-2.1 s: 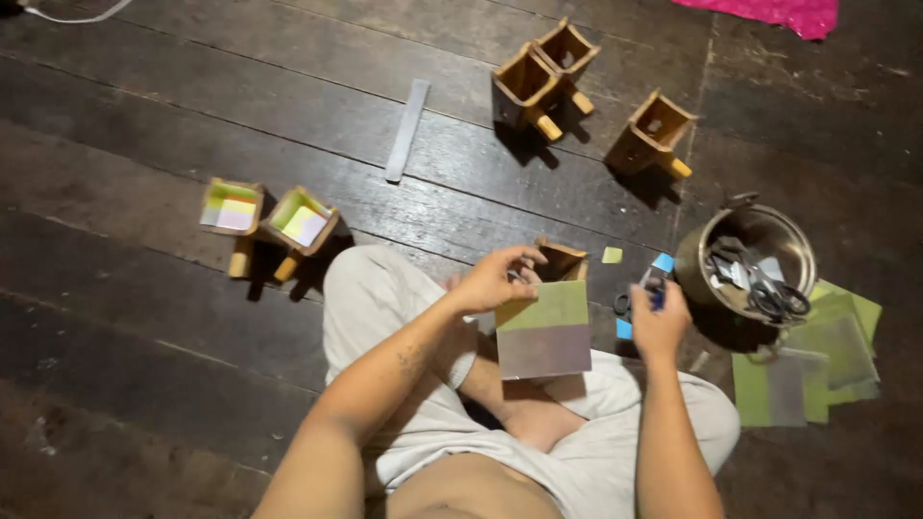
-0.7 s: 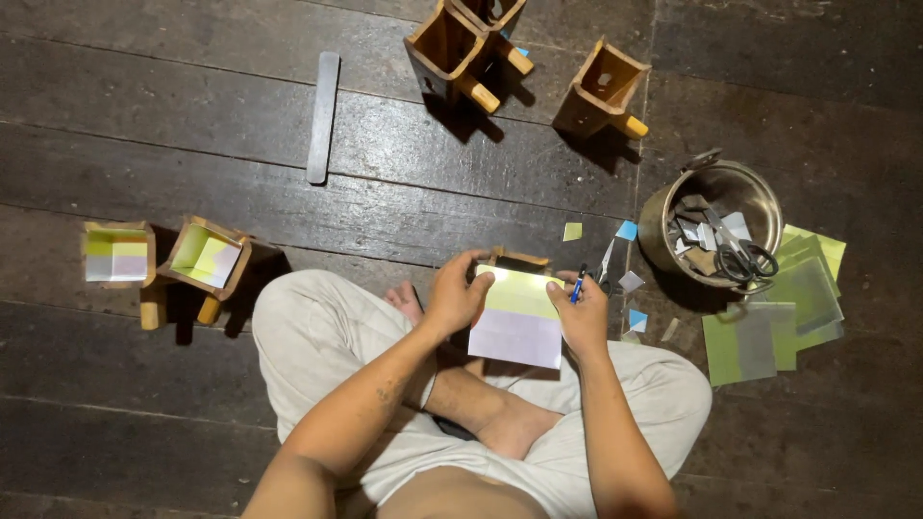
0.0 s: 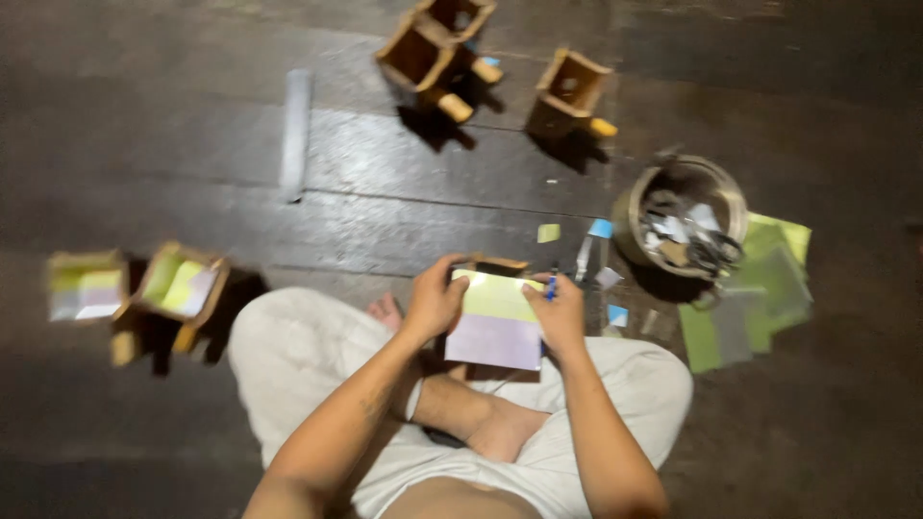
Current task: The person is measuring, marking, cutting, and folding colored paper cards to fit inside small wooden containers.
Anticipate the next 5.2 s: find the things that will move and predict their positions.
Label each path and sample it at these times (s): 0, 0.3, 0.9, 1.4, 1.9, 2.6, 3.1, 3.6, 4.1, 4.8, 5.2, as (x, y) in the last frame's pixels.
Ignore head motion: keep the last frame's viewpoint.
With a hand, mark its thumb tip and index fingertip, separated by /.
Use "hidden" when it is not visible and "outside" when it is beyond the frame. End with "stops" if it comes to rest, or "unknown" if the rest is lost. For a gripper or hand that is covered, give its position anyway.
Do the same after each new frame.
blue pencil: (551, 285) (557, 282) (560, 284) (559, 285) (563, 284) (564, 286) (575, 312) (570, 276) (534, 291) stops
right hand: (522, 289)/(532, 280) (531, 287)/(542, 276) (533, 293)/(544, 284) (535, 291)/(542, 283) (536, 291)/(541, 281) (535, 291)/(544, 282) (569, 273)/(564, 280) (551, 262)/(560, 262) (501, 289)/(508, 283) stops

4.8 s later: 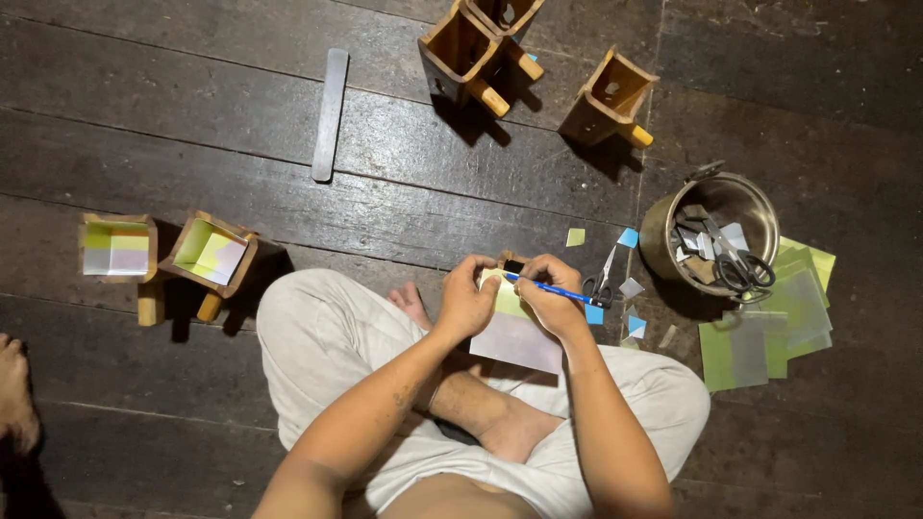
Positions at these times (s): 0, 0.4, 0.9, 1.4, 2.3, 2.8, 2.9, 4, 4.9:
green and purple paper card: (516, 323) (516, 322) (516, 321) (520, 317) (520, 315) (520, 316) (520, 316) (519, 313) (537, 315)
blue pencil: (555, 290) (554, 288) (561, 285) (597, 305) (601, 300) (609, 297) (608, 298) (576, 288) (606, 406)
wooden container with peg handle: (512, 262) (512, 262) (512, 262) (512, 262) (512, 262) (512, 262) (512, 262) (512, 262) (503, 302)
left hand: (496, 279)/(494, 265) (496, 280)/(494, 265) (495, 280)/(493, 264) (496, 277)/(495, 261) (496, 274)/(495, 261) (496, 274)/(495, 264) (496, 274)/(495, 264) (496, 273)/(494, 265) (500, 274)/(496, 244)
right hand: (518, 285)/(525, 285) (520, 283)/(525, 284) (529, 272)/(537, 275) (559, 291)/(566, 292) (560, 289)/(566, 289) (561, 285)/(571, 285) (562, 284)/(571, 284) (539, 283)/(541, 283) (564, 365)/(583, 338)

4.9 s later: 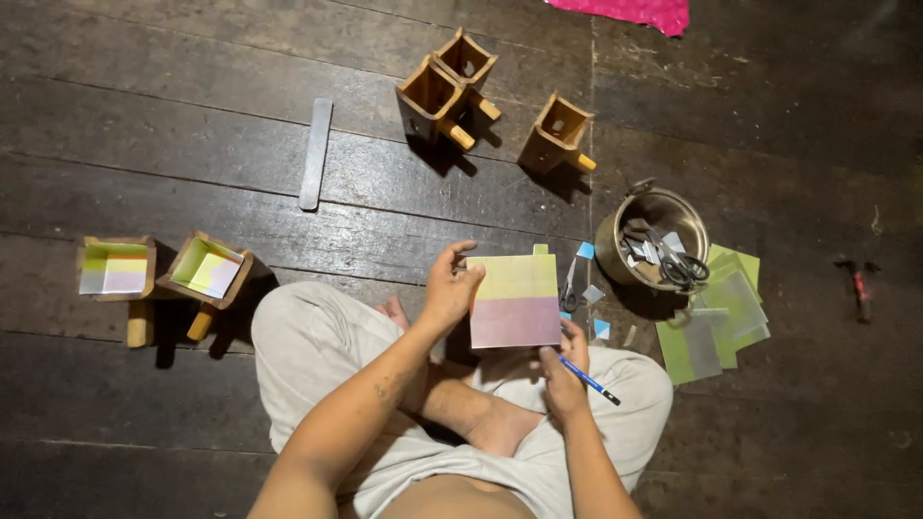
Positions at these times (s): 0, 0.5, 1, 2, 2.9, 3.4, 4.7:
green and purple paper card: (515, 301) (541, 312) (522, 314) (499, 324) stops
blue pencil: (584, 378) (636, 378) (610, 344) (569, 311) (570, 309) (577, 310) (538, 301)
wooden container with peg handle: (489, 297) (481, 318) (482, 282) (499, 269) stops
left hand: (479, 267)/(474, 243) (503, 281)/(502, 257) (474, 288)/(474, 265) (475, 292)/(468, 278) stops
right hand: (543, 345)/(557, 321) (583, 329)/(592, 315) (563, 309)/(571, 296) (522, 300)/(528, 286) (524, 295)/(527, 286) (529, 294)/(530, 286) (506, 282)/(513, 279)

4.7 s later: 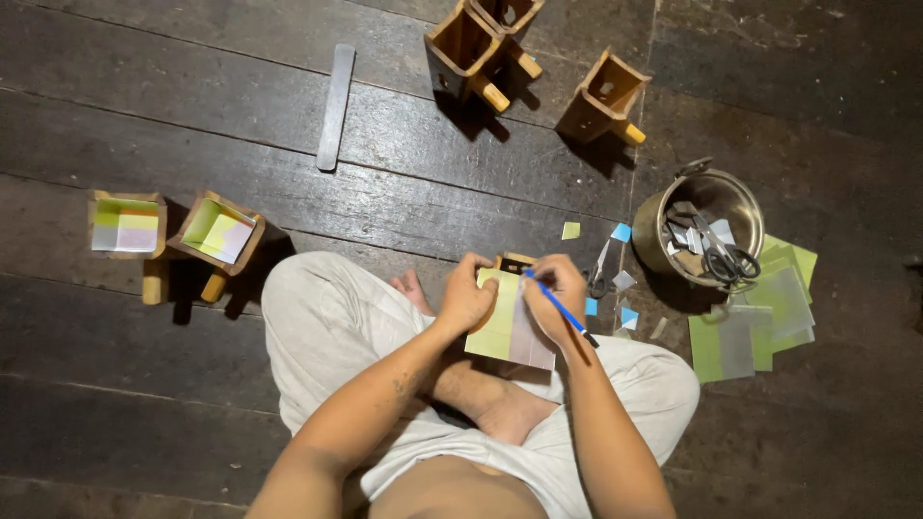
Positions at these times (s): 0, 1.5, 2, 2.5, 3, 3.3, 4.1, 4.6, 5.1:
green and purple paper card: (512, 319) (509, 320) (512, 316) (511, 317) (511, 314) (511, 314) (565, 282) (572, 291) (536, 307)
blue pencil: (560, 307) (544, 285) (592, 307) (595, 304) (596, 300) (597, 296) (640, 383) (660, 360) (634, 339)
wooden container with peg handle: (515, 264) (515, 264) (515, 264) (515, 264) (515, 264) (515, 264) (515, 264) (509, 291) (509, 271)
left hand: (492, 281)/(488, 266) (492, 280)/(489, 266) (492, 280)/(489, 265) (490, 279)/(487, 264) (490, 278)/(487, 264) (490, 278)/(488, 264) (521, 264)/(512, 249) (503, 266)/(507, 256) (491, 261)/(494, 258)
right hand: (526, 282)/(534, 280) (506, 280)/(511, 277) (552, 290)/(560, 291) (551, 288)/(557, 290) (550, 286)/(556, 289) (550, 283)/(557, 285) (584, 327)/(608, 320) (603, 316)/(621, 311) (575, 313)/(583, 301)

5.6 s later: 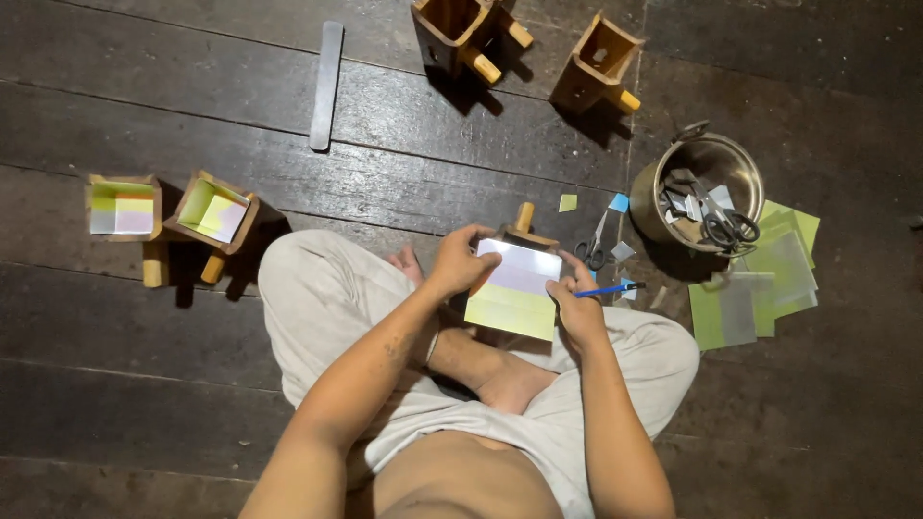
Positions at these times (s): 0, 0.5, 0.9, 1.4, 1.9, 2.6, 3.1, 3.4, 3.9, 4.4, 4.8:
blue pencil: (606, 290) (609, 286) (610, 286) (610, 291) (607, 290) (551, 266) (550, 262) (553, 260) (596, 282) (604, 287) (603, 285)
right hand: (550, 284)/(560, 254) (555, 272)/(558, 257) (553, 273)/(556, 258) (555, 274)/(559, 259) (570, 263)/(566, 256) (512, 257)/(518, 249) (512, 256)/(516, 255) (510, 258)/(515, 258) (551, 264)/(556, 263) (563, 269)/(565, 265) (560, 268)/(565, 265)

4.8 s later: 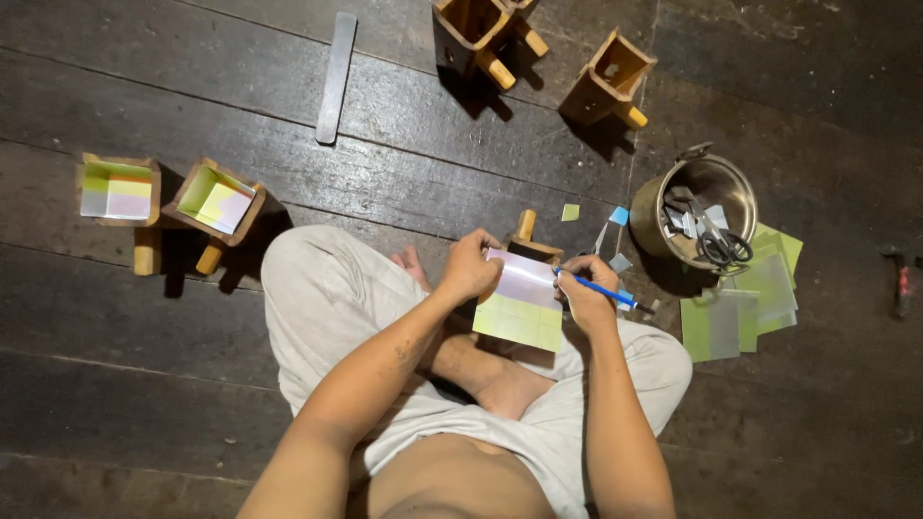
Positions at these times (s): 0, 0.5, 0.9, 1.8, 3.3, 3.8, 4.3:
green and purple paper card: (519, 300) (520, 300) (522, 300) (567, 276) (523, 316) stops
blue pencil: (601, 291) (604, 285) (633, 319) (659, 358) (625, 335) (606, 319) (609, 312)
wooden container with peg handle: (532, 251) (532, 251) (532, 251) (532, 251) (531, 268) stops
left hand: (496, 261)/(498, 248) (496, 261)/(498, 249) (499, 265)/(499, 249) (520, 273)/(505, 253) (498, 263)/(501, 265) (501, 279)/(501, 266) (501, 278)/(501, 267)
right hand: (560, 273)/(565, 271) (560, 273)/(566, 272) (590, 282)/(594, 277) (610, 306)/(616, 300) (565, 320)/(567, 303) (559, 303)/(563, 286) (559, 296)/(561, 283)

